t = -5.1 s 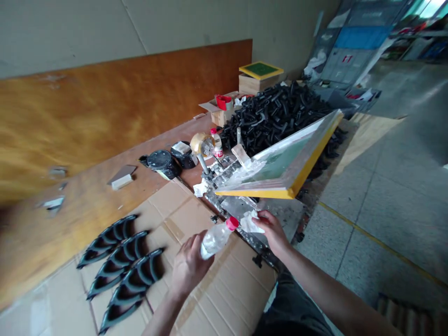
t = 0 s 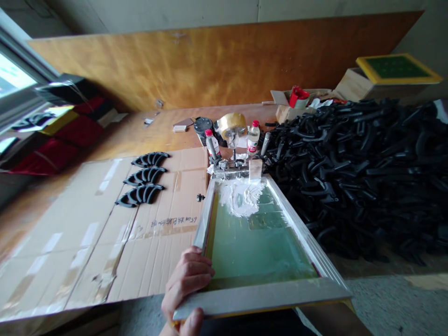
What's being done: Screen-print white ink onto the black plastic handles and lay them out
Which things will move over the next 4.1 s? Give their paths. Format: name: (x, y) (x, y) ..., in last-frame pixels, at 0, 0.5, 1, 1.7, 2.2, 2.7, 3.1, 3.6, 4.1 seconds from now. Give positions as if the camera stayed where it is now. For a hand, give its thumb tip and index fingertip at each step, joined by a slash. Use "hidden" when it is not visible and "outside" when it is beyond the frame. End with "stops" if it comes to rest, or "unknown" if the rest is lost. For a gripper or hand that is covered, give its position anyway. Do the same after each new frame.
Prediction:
white wiping cloth: hidden hidden (286, 194) (237, 200) (236, 202) (232, 191) (232, 190) (238, 173) (235, 190)
left hand: (200, 310)/(212, 282) (198, 313)/(208, 280) (199, 312)/(210, 283) (201, 321)/(212, 287) (207, 316)/(212, 286) (199, 315)/(213, 285) stops

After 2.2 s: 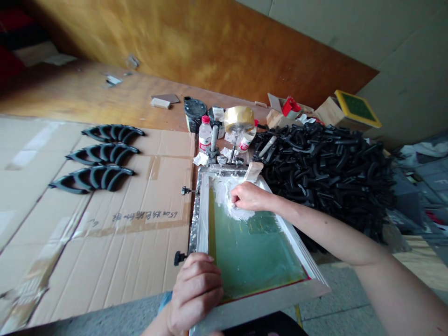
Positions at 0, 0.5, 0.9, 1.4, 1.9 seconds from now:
white wiping cloth: (233, 201) (229, 189) (229, 188) (248, 173) (234, 189)
right hand: (238, 199)/(232, 204) (237, 194)/(231, 198) (236, 193)/(231, 196) (251, 178)/(249, 175) (239, 192)/(234, 192)

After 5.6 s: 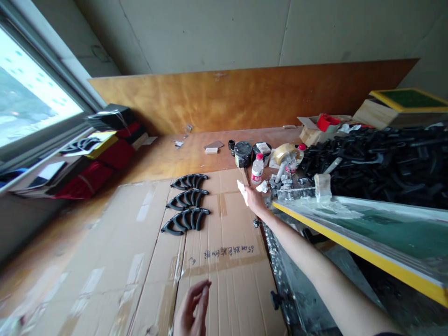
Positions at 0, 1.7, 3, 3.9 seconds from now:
clear plastic bottle with red cap: (257, 169) (257, 168) (318, 283) (307, 281)
white wiping cloth: (242, 189) (284, 268) (371, 310) (360, 303)
left hand: (210, 283)/(210, 278) (265, 175)/(258, 167) (293, 285)/(300, 266) (285, 287)/(291, 268)
right hand: (248, 193)/(243, 191) (292, 268)/(290, 267) (382, 307)/(359, 300) (380, 304)/(355, 303)

